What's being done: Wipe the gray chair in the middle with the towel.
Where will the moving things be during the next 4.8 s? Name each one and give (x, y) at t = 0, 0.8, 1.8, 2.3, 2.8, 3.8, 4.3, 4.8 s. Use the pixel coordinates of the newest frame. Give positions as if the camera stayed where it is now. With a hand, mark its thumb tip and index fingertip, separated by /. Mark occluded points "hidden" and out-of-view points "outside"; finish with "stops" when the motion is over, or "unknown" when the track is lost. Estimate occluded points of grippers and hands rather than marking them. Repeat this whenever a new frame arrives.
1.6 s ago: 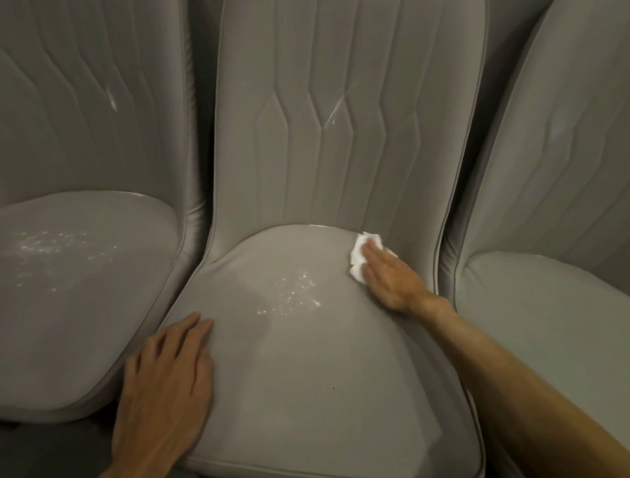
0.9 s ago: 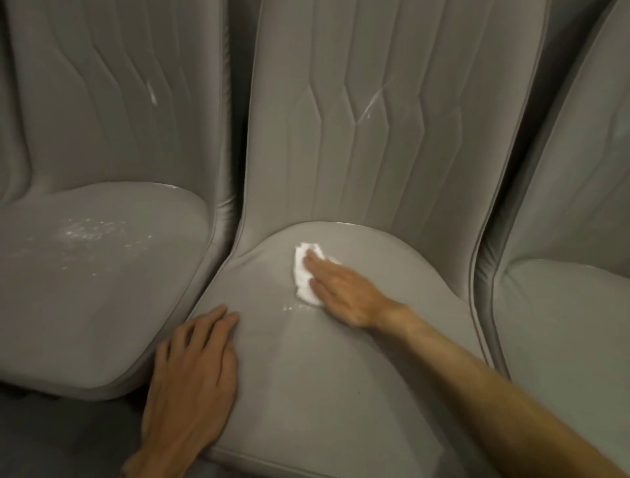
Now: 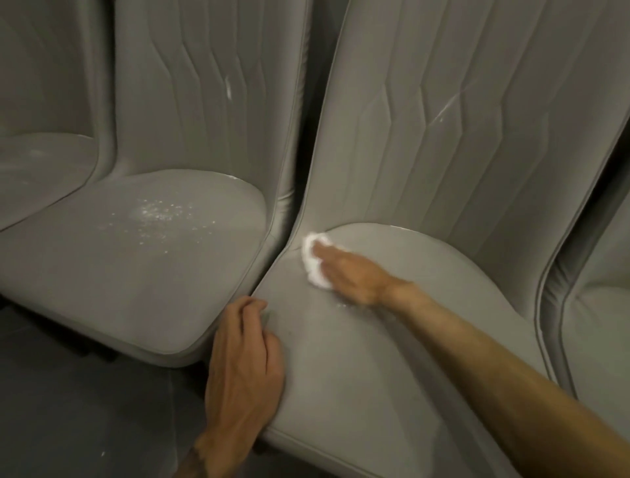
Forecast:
white towel: (318, 260) (259, 372) (395, 309) (318, 337) (277, 408) (354, 421) (413, 340) (390, 392)
left hand: (263, 333)/(266, 308) (226, 366)/(238, 338) (263, 340)/(254, 327) (269, 333)/(267, 307) (257, 343)/(268, 310) (291, 349)/(276, 311) stops
right hand: (324, 266)/(315, 241) (272, 380)/(247, 341) (393, 325)/(391, 293) (323, 359)/(311, 317) (275, 429)/(261, 379) (366, 450)/(347, 393) (409, 354)/(407, 313) (387, 419)/(387, 368)

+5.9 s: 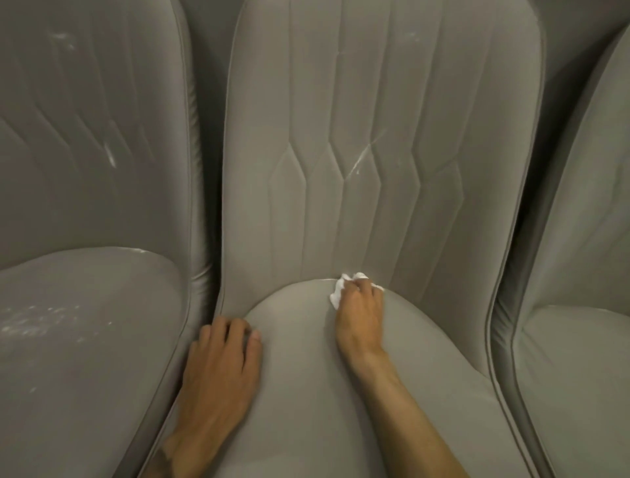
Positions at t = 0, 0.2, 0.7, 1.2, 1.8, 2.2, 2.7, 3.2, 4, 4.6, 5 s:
white towel: (351, 287) (299, 288) (284, 294) (287, 294) (292, 293) (305, 283) (298, 290) (384, 190) (357, 128) (332, 134) (350, 87)
left hand: (253, 334)/(247, 345) (246, 341)/(243, 349) (238, 345)/(239, 350) (232, 352)/(237, 348) (232, 352)/(239, 347) (233, 352)/(239, 347) (228, 353)/(238, 349) (241, 342)/(241, 346) (256, 121)/(241, 79) stops
right hand: (338, 291)/(343, 278) (298, 293)/(298, 285) (291, 302)/(284, 287) (285, 301)/(285, 287) (288, 299)/(287, 282) (299, 286)/(301, 295) (306, 263)/(298, 278) (376, 142)/(370, 136) (334, 113)/(365, 79) (320, 121)/(328, 92) (333, 74)/(352, 35)

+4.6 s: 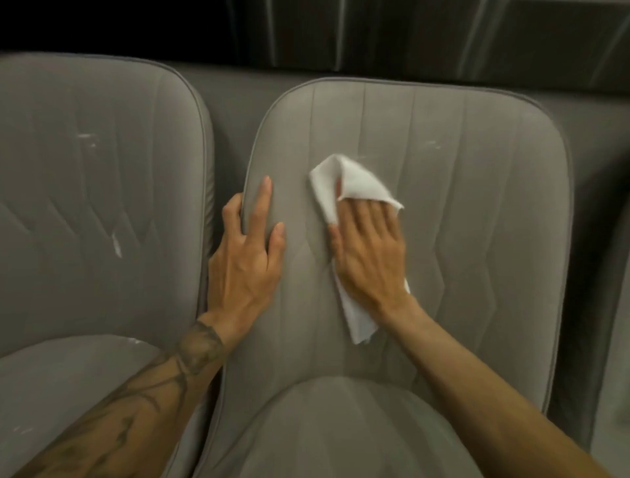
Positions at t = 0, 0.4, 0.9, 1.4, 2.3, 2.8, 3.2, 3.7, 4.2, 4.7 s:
white towel: (356, 232) (377, 187) (359, 166) (339, 167) (358, 139) (323, 151) (310, 176) (293, 183) (291, 250) (320, 225)
left hand: (279, 224)/(264, 178) (277, 224)/(262, 179) (278, 225)/(265, 180) (278, 224)/(264, 179) (277, 223)/(264, 178) (278, 222)/(264, 178) (277, 223)/(265, 178) (265, 219)/(251, 181) (250, 220)/(240, 182) (254, 224)/(242, 184)
right hand: (344, 220)/(352, 190) (360, 176)/(379, 140) (342, 143)/(356, 101) (310, 120)/(326, 72) (334, 98)/(346, 66) (304, 128)/(306, 84) (290, 159)/(290, 122) (279, 164)/(284, 129) (282, 247)/(296, 206) (315, 220)/(325, 186)

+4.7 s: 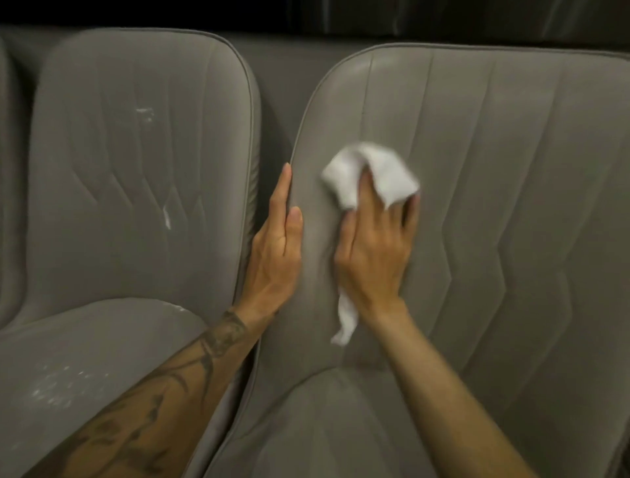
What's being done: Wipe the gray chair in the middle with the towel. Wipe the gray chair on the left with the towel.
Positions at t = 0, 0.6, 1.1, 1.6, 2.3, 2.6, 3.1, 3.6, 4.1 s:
white towel: (366, 212) (493, 123) (499, 233) (614, 172) (573, 391) (515, 417) outside outside (75, 434)
left hand: (296, 207)/(286, 163) (295, 209)/(285, 165) (297, 209)/(287, 165) (292, 208)/(279, 167) (294, 208)/(283, 167) (302, 296)/(284, 252) outside outside outside
right hand: (361, 206)/(375, 169) (466, 123)/(508, 71) (495, 236)/(516, 194) (613, 163)/outside (562, 397)/(574, 359) (502, 445)/(524, 392) outside/(347, 457) outside outside/(90, 412)

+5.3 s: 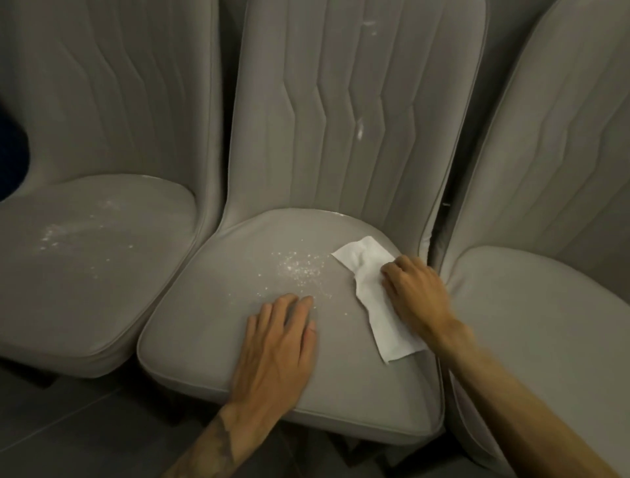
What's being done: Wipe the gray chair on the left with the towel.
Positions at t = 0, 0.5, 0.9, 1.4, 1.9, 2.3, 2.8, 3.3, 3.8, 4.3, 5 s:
white towel: (382, 296) (378, 279) (383, 267) (371, 271) (367, 249) (352, 243) (328, 239) (327, 239) (312, 234) (270, 257) (274, 310)
left hand: (308, 322)/(309, 303) (282, 316)/(277, 292) (216, 293)/(208, 282) (211, 291)/(205, 280) (206, 290)/(200, 283) (207, 293)/(201, 283) (205, 293)/(200, 283) (204, 291)/(200, 283) (201, 292)/(198, 282) (199, 294)/(194, 287) (192, 292)/(190, 280)
right hand: (385, 276)/(387, 271) (360, 274)/(367, 249) (360, 261)/(368, 239) (347, 257)/(354, 236) (349, 235)/(354, 226) (334, 227)/(339, 224) (312, 226)/(310, 220) (298, 234)/(303, 215) (288, 220)/(290, 207) (241, 258)/(235, 237) (243, 309)/(228, 280)

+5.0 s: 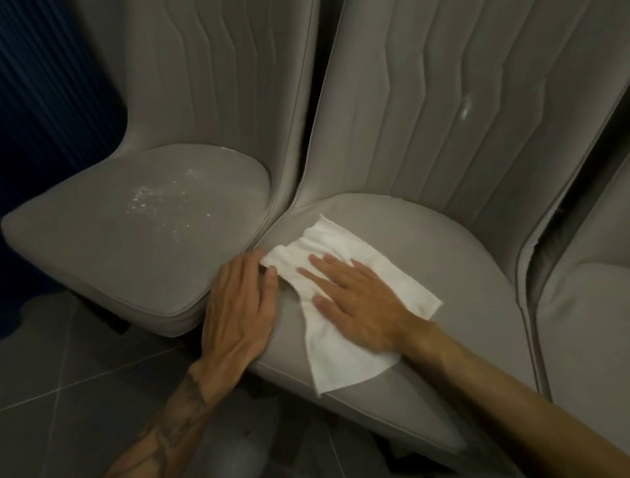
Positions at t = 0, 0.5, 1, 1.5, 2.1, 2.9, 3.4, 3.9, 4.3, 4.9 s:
white towel: (349, 301) (355, 336) (332, 311) (310, 297) (349, 250) (438, 248) (423, 315) (463, 385) (445, 258) (407, 228)
left hand: (269, 269)/(265, 256) (275, 273)/(269, 258) (268, 271)/(271, 250) (264, 283)/(263, 253) (267, 291)/(263, 262) (271, 291)/(267, 265) (270, 295)/(263, 272) (273, 296)/(267, 271) (295, 268)/(281, 260) (318, 231)/(312, 222)
right hand: (318, 294)/(304, 262) (309, 344)/(297, 305) (291, 307)/(282, 283) (270, 295)/(254, 266) (313, 247)/(313, 224) (404, 238)/(410, 218) (398, 308)/(394, 272) (432, 361)/(430, 317) (427, 232)/(431, 227) (382, 204)/(391, 203)

